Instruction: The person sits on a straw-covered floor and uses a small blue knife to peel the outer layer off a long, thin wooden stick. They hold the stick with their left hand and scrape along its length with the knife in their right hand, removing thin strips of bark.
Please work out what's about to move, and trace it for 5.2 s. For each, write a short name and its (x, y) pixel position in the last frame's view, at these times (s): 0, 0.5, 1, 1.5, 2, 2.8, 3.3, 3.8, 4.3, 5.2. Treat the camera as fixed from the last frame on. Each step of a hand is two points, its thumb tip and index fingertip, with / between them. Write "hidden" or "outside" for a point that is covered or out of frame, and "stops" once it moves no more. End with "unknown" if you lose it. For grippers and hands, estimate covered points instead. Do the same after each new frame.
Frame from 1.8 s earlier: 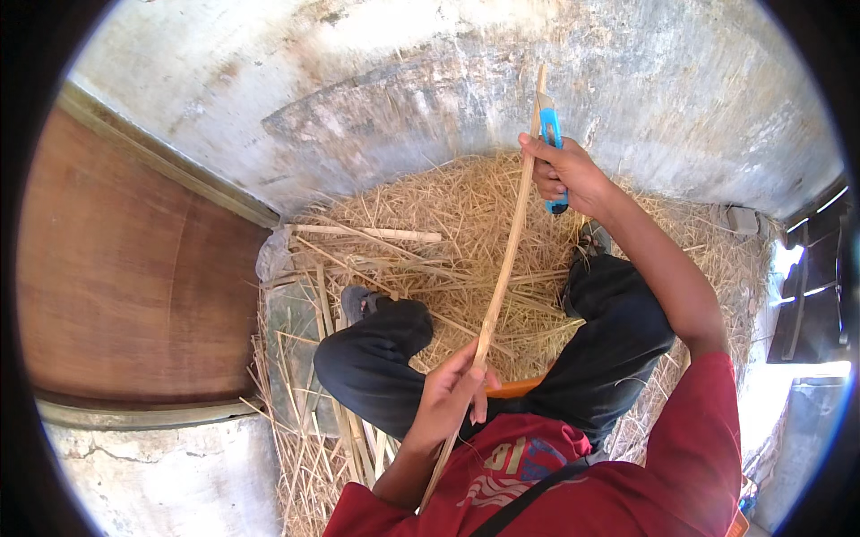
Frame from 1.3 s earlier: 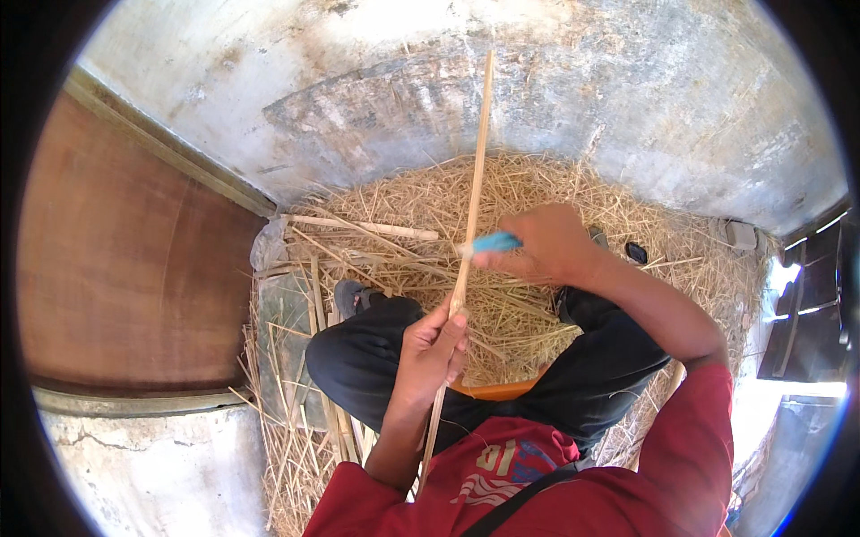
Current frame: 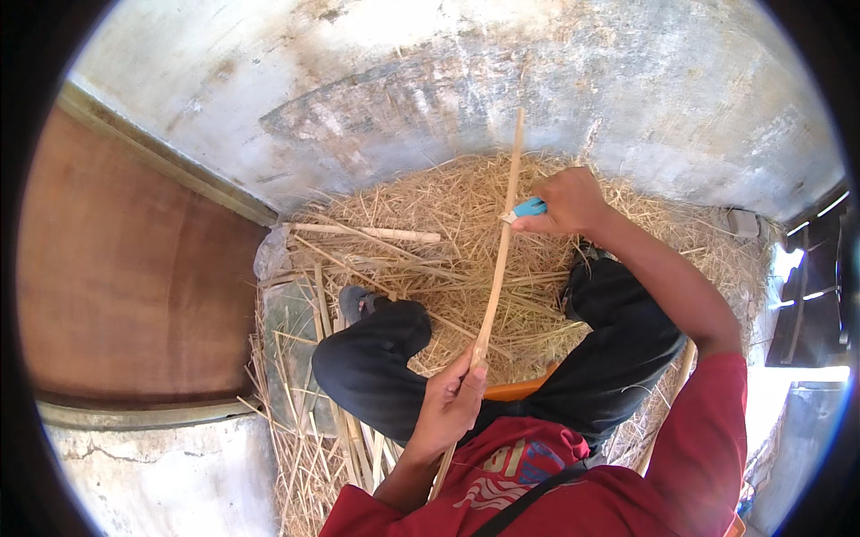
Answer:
long thin wooden stick: (499, 275) (508, 308) (459, 266) (464, 278) (512, 309) (459, 273) (448, 264) (442, 261) (454, 276) (500, 303)
small blue knife: (529, 208) (508, 237) (481, 273) (497, 199) (574, 133) (533, 192) (470, 264) (469, 264) (490, 199) (501, 223)
left hand: (483, 370)/(487, 343) (473, 420)/(481, 393) (442, 340)/(462, 313) (450, 346)/(471, 319) (478, 400)/(502, 375) (445, 358)/(458, 329) (435, 333)/(452, 301) (438, 337)/(443, 303) (445, 342)/(449, 311) (472, 411)/(479, 377)
right hand: (516, 216)/(556, 197) (598, 139)/(624, 173) (469, 303)/(515, 271) (481, 218)/(525, 193) (552, 140)/(589, 148) (513, 204)/(557, 204) (461, 298)/(506, 251) (457, 283)/(506, 252) (465, 228)/(515, 209) (606, 124)/(630, 160)

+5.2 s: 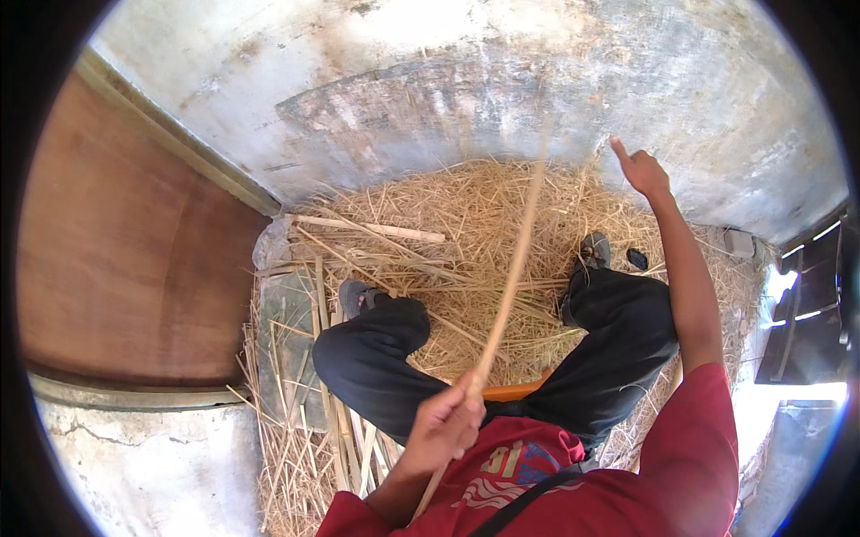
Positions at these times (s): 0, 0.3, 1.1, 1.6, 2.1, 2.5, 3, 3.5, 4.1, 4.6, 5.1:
long thin wooden stick: (508, 298) (478, 250) (482, 269) (528, 302) (513, 273) (501, 256) (493, 257) (505, 285) (509, 288) (480, 266) (489, 261)
small blue knife: (512, 222) (517, 232) (516, 192) (595, 127) (621, 160) (515, 250) (516, 253) (550, 172) (529, 208) (507, 244) (509, 255)
left hand: (478, 404)/(484, 371) (455, 324)/(476, 299) (462, 351)/(476, 320) (495, 398)/(506, 368) (488, 360)/(493, 330) (475, 348)/(489, 316) (465, 344)/(485, 315) (480, 369)/(494, 340) (481, 383)/(487, 352) (467, 350)/(469, 319) (466, 351)/(480, 323)
right hand: (612, 138)/(633, 173) (506, 252)/(546, 237) (498, 212)/(538, 201) (577, 120)/(600, 139) (600, 147)/(622, 182) (505, 260)/(550, 241) (501, 270)/(541, 246) (530, 184)/(561, 184) (600, 151)/(620, 184) (494, 255)/(536, 234) (497, 294)/(531, 252)

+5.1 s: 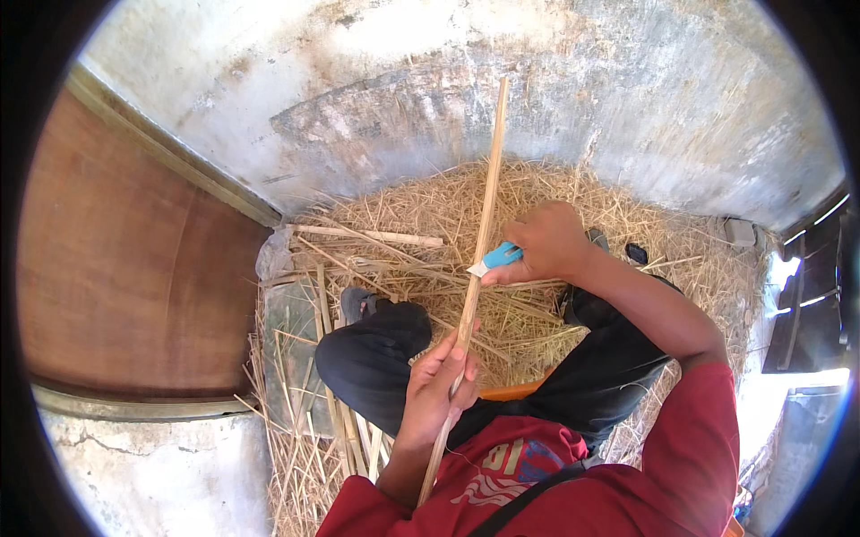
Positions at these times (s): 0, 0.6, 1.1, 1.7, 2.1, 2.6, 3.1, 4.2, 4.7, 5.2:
long thin wooden stick: (478, 263) (494, 276) (513, 297) (495, 271) (504, 273) (579, 338) (461, 255) (497, 277) (552, 322) (462, 256)
small blue knife: (500, 256) (529, 192) (531, 182) (535, 168) (540, 174) (514, 215) (482, 263) (533, 164) (615, 128) (498, 250)
left hand: (459, 352)/(473, 324) (473, 372)/(481, 342) (480, 398)/(492, 372) (469, 365)/(475, 332) (475, 376)/(478, 343) (500, 433)/(513, 415) (449, 336)/(453, 305) (475, 371)/(469, 336) (501, 428)/(505, 394) (447, 338)/(460, 309)
right hand: (489, 295)/(523, 252) (512, 198)/(548, 190) (611, 128)/(626, 164) (507, 201)/(548, 196) (519, 194)/(555, 181) (612, 115)/(631, 148) (473, 286)/(518, 254) (501, 202)/(536, 190) (597, 122)/(620, 149) (489, 271)/(532, 247)

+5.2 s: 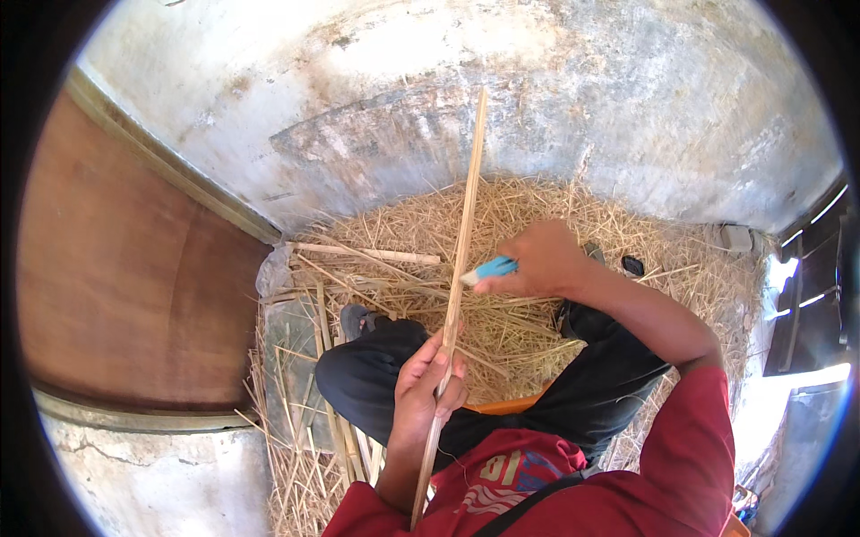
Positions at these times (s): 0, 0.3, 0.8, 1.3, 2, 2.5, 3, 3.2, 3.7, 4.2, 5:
long thin wooden stick: (458, 275) (462, 277) (471, 292) (504, 304) (465, 306) (482, 298) (484, 300) (473, 296) (570, 349) (464, 285) (504, 307)
small blue knife: (493, 268) (488, 259) (504, 223) (554, 163) (575, 172) (525, 192) (527, 194) (507, 239) (499, 248) (491, 258) (552, 180)
left hand: (444, 354)/(457, 326) (452, 353)/(463, 325) (459, 368)/(475, 340) (478, 394)/(496, 368) (451, 397)/(461, 370) (457, 391)/(471, 363) (458, 390)/(476, 361) (453, 392)/(471, 364) (495, 446)/(513, 418) (448, 373)/(457, 340) (476, 396)/(479, 361)
right hand: (485, 289)/(527, 264) (474, 272)/(518, 246) (490, 238)/(531, 229) (535, 168)/(569, 170) (551, 171)/(583, 195) (497, 220)/(536, 210) (502, 218)/(539, 211) (492, 250)/(528, 231) (607, 128)/(624, 162) (481, 271)/(522, 248) (523, 193)/(560, 200)

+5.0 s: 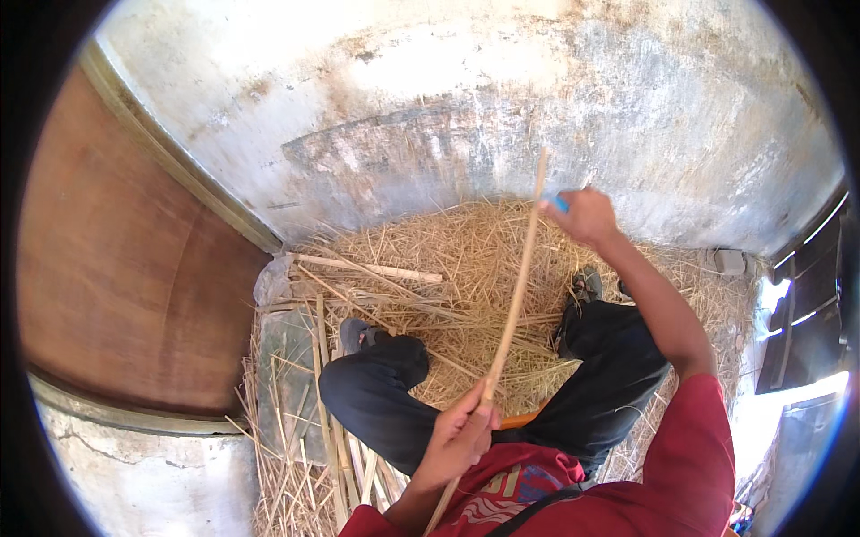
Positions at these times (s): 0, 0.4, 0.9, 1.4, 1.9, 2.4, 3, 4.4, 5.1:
long thin wooden stick: (511, 322) (517, 324) (538, 332) (487, 313) (480, 295) (489, 301) (525, 343) (524, 334) (529, 328)
small blue knife: (558, 203) (566, 187) (600, 173) (516, 261) (509, 240) (526, 202) hidden (581, 191) (586, 166)
left hand: (483, 407)/(486, 373) (489, 412)/(492, 379) (499, 431)/(503, 397) (469, 387)/(470, 357) (466, 372)/(471, 341) (473, 387)/(478, 356) (480, 438)/(491, 414) (498, 421)/(494, 385) (500, 426)/(496, 385)
right hand: (530, 214)/(564, 223) (546, 188)/(572, 201) (584, 168)/(607, 181) (505, 276)/(539, 261) (491, 265)/(533, 249) (504, 229)/(542, 217) (611, 164)/(626, 197) (556, 192)/(581, 207) (557, 173)/(587, 190)

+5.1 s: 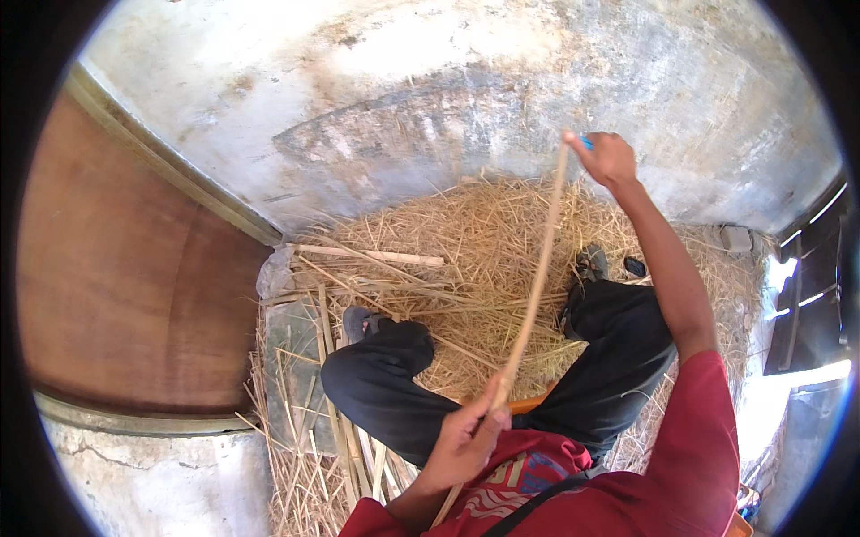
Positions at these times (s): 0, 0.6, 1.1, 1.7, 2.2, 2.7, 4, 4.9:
long thin wooden stick: (531, 314) (488, 289) (514, 305) (482, 287) (491, 294) (505, 298) (485, 286) (490, 277)
small blue knife: (586, 142) (514, 222) (556, 195) (506, 255) (518, 238) (537, 192) (538, 232) (512, 266)
left hand: (503, 416)/(498, 373) (476, 384)/(464, 344) (496, 397)/(489, 360) (466, 370)/(464, 336) (470, 380)/(472, 347) (480, 385)/(484, 353) (464, 363)/(479, 336) (475, 359)/(483, 326)
right hand: (556, 151)/(587, 168) (497, 249)/(539, 230) (534, 198)/(567, 213) (491, 286)/(531, 259) (501, 264)/(539, 243) (512, 214)/(550, 207) (527, 246)/(559, 241) (498, 273)/(535, 250)

